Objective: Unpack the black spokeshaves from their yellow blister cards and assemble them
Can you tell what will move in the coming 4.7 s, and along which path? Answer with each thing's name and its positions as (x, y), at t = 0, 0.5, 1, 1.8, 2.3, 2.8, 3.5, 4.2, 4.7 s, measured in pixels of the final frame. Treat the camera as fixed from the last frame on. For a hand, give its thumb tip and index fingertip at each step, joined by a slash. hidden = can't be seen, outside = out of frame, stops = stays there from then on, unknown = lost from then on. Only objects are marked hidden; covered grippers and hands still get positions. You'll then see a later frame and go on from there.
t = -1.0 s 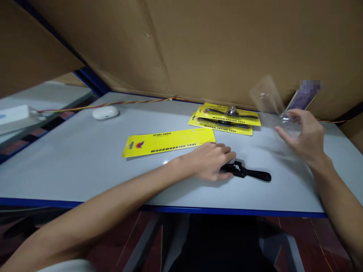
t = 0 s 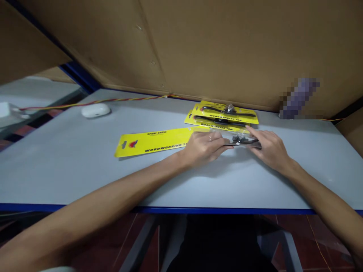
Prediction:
black spokeshave: (237, 142) (274, 116) (249, 149) (261, 144) (261, 144) (262, 143) (265, 147) (260, 149) (260, 149)
yellow backing card: (163, 141) (163, 141) (163, 141) (165, 150) (169, 152) (182, 141) (168, 143) (186, 147) (183, 150)
clear plastic blister: (237, 140) (274, 101) (249, 158) (259, 148) (259, 149) (261, 148) (264, 152) (260, 154) (260, 153)
left hand: (231, 147)/(227, 145) (201, 116)/(199, 116) (210, 130)/(201, 124) (215, 133)/(202, 127) (219, 138)/(203, 130) (220, 145)/(223, 146) (217, 131)/(213, 129) (229, 146)/(218, 138) (227, 144)/(212, 143)
right hand: (249, 144)/(243, 127) (263, 128)/(263, 130) (253, 147)/(253, 147) (256, 142)/(250, 135) (256, 143)/(250, 136) (257, 141)/(250, 135) (258, 138)/(259, 141) (253, 137)/(253, 143) (253, 137)/(255, 145)

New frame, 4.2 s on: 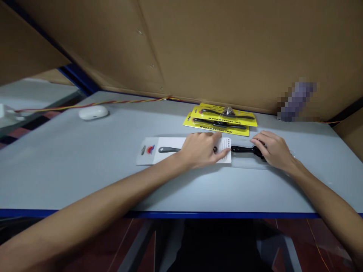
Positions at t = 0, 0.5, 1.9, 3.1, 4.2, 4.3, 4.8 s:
black spokeshave: (259, 151) (259, 152) (250, 140) hidden (220, 136) stops
yellow backing card: (184, 150) (181, 153) (198, 142) (215, 140) (218, 139) stops
clear plastic blister: (259, 156) (259, 156) (252, 145) (232, 144) (222, 138) stops
left hand: (228, 148)/(217, 140) (226, 146)/(211, 145) (191, 115)/(172, 124) (207, 126)/(191, 128) (213, 128)/(208, 129) (217, 135)/(212, 136) (220, 142)/(214, 139)
right hand: (252, 140)/(252, 145) (252, 139)/(254, 147) (268, 134)/(270, 136) (257, 139)/(256, 137) (252, 148)/(244, 146) (248, 152)/(240, 147) (247, 152)/(239, 144)

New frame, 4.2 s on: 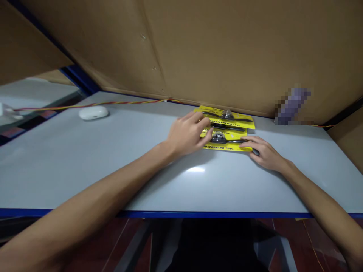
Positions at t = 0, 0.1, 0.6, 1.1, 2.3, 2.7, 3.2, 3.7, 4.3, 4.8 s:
black spokeshave: (219, 138) (219, 139) (220, 139) (230, 151) (234, 137) (234, 138) (231, 138) (232, 139) (237, 136) (229, 155)
yellow backing card: (217, 141) (217, 142) (218, 142) (226, 154) (228, 137) (230, 140) (229, 139) (224, 137) (169, 120) (166, 128)
clear plastic blister: (221, 140) (221, 140) (222, 141) (230, 152) (235, 136) (235, 137) (233, 137) (234, 138) (237, 135) (236, 136)
left hand: (212, 130)/(207, 131) (216, 137)/(211, 138) (219, 143)/(213, 140) (225, 163)/(224, 151) (211, 135)/(205, 136) (213, 137)/(205, 138) (210, 138)/(204, 137) (205, 137)/(202, 137) (171, 120)/(162, 119) (163, 134)/(162, 116)
right hand: (250, 150)/(242, 148) (246, 154)/(239, 149) (245, 153)/(237, 146) (243, 155)/(236, 152) (259, 147)/(248, 141) (255, 150)/(249, 145) (257, 148)/(248, 145) (257, 149)/(245, 144) (256, 144)/(248, 140) (259, 144)/(251, 134)

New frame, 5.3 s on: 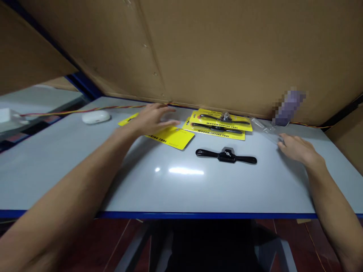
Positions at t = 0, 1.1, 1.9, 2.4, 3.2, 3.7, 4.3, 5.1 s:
clear plastic blister: (272, 132) (283, 142) (289, 143) stops
black spokeshave: (225, 119) (226, 119) (230, 123) (224, 136) (226, 136) (227, 132) (236, 148) (236, 148)
yellow backing card: (222, 122) (222, 123) (228, 127) (220, 138) (219, 136) (206, 128) (144, 113) (166, 128)
clear plastic blister: (225, 118) (226, 118) (230, 123) (226, 135) (226, 135) (227, 132) (229, 134) (233, 138)
left hand: (180, 121)/(174, 111) (198, 130)/(202, 122) (195, 127)/(210, 120) (205, 134)/(200, 131) (198, 129)/(194, 129) (184, 117)/(181, 118) (130, 111)/(140, 100) (191, 123)/(192, 117)
right hand: (281, 141)/(280, 138) (266, 135)/(270, 133) (256, 140)/(257, 121) (253, 147)/(243, 142) (247, 147)/(241, 140) (246, 144)/(238, 137) (253, 143)/(245, 138) (249, 150)/(242, 139)

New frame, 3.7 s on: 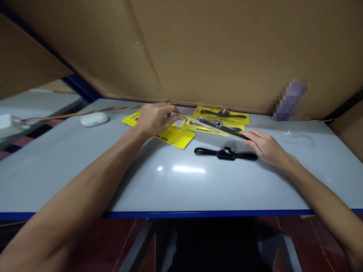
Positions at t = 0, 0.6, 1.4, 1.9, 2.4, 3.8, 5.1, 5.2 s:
yellow backing card: (159, 129) (159, 129) (159, 129) (159, 129) (163, 130) (147, 135) (139, 136) (142, 127)
black spokeshave: (226, 129) (236, 145) stops
yellow backing card: (204, 125) (141, 113) (164, 127) (148, 129) (146, 129) (138, 147) stops
clear plastic blister: (226, 129) (228, 131) (232, 134) (265, 128) (263, 129) (279, 132) (280, 140) (283, 140)
left hand: (181, 115)/(179, 116) (127, 112)/(136, 100) (190, 122)/(190, 116) (171, 124)/(178, 122) (184, 122)/(179, 128) (196, 125)/(177, 128) (195, 131)/(190, 130) (193, 131)/(194, 128)
right hand: (245, 141)/(238, 134) (253, 140)/(244, 134) (249, 147)/(241, 135) (284, 135)/(278, 126) (264, 129)/(259, 124) (287, 134)/(282, 127) (288, 133)/(283, 132) (290, 132)/(286, 129)

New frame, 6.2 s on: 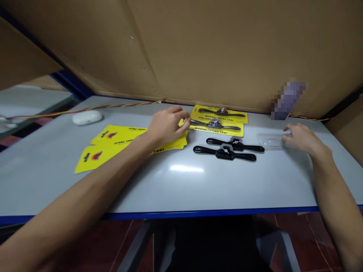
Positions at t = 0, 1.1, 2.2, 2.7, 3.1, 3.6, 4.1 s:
yellow backing card: (136, 136) (148, 127) (150, 131) (147, 130) (143, 127) (144, 131) (143, 130)
yellow backing card: (129, 150) (138, 139) (145, 135) (143, 133) (137, 136) (140, 137) (142, 136)
left hand: (189, 119)/(188, 121) (192, 129)/(185, 133) (192, 129)/(187, 134) (193, 138)/(184, 137) (191, 131)/(184, 132) (190, 121)/(187, 125) (179, 117)/(171, 124)
right hand: (284, 135)/(285, 131) (253, 136)/(251, 138) (252, 136)/(247, 133) (251, 136)/(246, 133) (251, 136)/(246, 133) (246, 129)/(241, 122) (213, 129)/(210, 119)

